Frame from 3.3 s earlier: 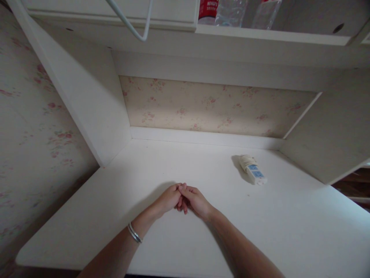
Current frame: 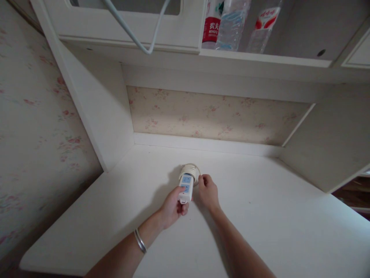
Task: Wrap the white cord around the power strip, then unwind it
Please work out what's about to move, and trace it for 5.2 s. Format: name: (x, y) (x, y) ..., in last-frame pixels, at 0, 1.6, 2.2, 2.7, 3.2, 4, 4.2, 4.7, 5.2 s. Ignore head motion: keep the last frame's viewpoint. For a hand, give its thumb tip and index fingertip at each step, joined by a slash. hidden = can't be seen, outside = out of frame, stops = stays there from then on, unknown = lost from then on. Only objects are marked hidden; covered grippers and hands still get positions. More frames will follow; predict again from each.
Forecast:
white power strip with cord: (187, 184) (185, 177) (184, 177) (192, 186) (181, 173) (198, 205) (187, 183) (179, 190) (169, 171)
left hand: (185, 187)/(190, 193) (173, 181)/(178, 187) (174, 182)/(180, 186) (177, 188)/(181, 194) (168, 179)/(173, 184) (179, 200)/(180, 207) (173, 184)/(176, 190) (163, 186)/(163, 193) (158, 173)/(160, 178)
right hand: (202, 176)/(199, 178) (224, 170)/(226, 171) (203, 193)/(196, 182) (217, 169)/(214, 167) (209, 172)/(208, 172) (208, 176)/(205, 176) (220, 169)/(218, 170) (234, 170)/(232, 171) (224, 172)/(227, 174)

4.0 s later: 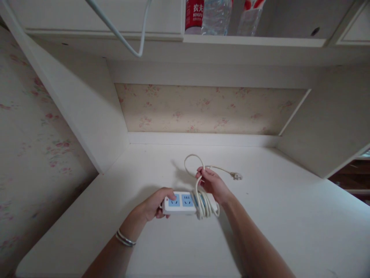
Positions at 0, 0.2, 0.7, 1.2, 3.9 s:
white power strip with cord: (190, 202) (179, 181) (172, 188) (160, 169) (171, 208)
left hand: (174, 197)/(175, 205) (167, 182)/(171, 188) (157, 185)/(158, 192) (151, 171)/(153, 177) (148, 195)/(149, 190)
right hand: (203, 171)/(200, 171) (215, 163)/(214, 164) (229, 163)/(228, 164) (219, 166)/(223, 167) (216, 165)/(219, 162)

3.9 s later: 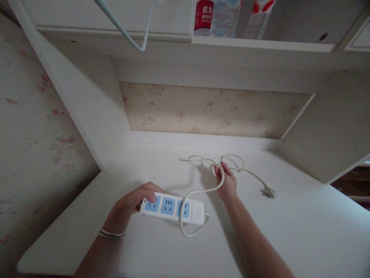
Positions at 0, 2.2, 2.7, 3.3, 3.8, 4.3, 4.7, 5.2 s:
white power strip with cord: (172, 208) (132, 157) (129, 160) (130, 160) (133, 159) (129, 159) stops
left hand: (150, 194)/(152, 189) (129, 160)/(130, 162) (127, 165)/(124, 170) (205, 174)/(207, 169) (216, 157)/(216, 150) (207, 148)/(206, 155) (190, 143)/(190, 145) (209, 153)/(211, 153)
right hand: (219, 166)/(221, 164) (314, 180)/(317, 187) unknown

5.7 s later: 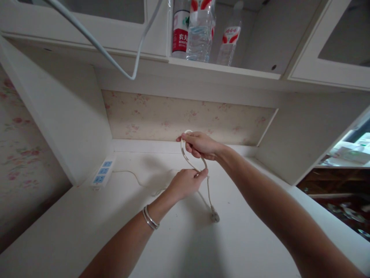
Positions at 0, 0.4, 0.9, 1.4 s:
left hand: (208, 172)/(201, 185) (191, 164)/(190, 174) (185, 165)/(185, 180) (187, 186)/(183, 208)
right hand: (182, 134)/(179, 141) (191, 141)/(184, 145) (197, 173)/(193, 175) (195, 171)/(195, 168)

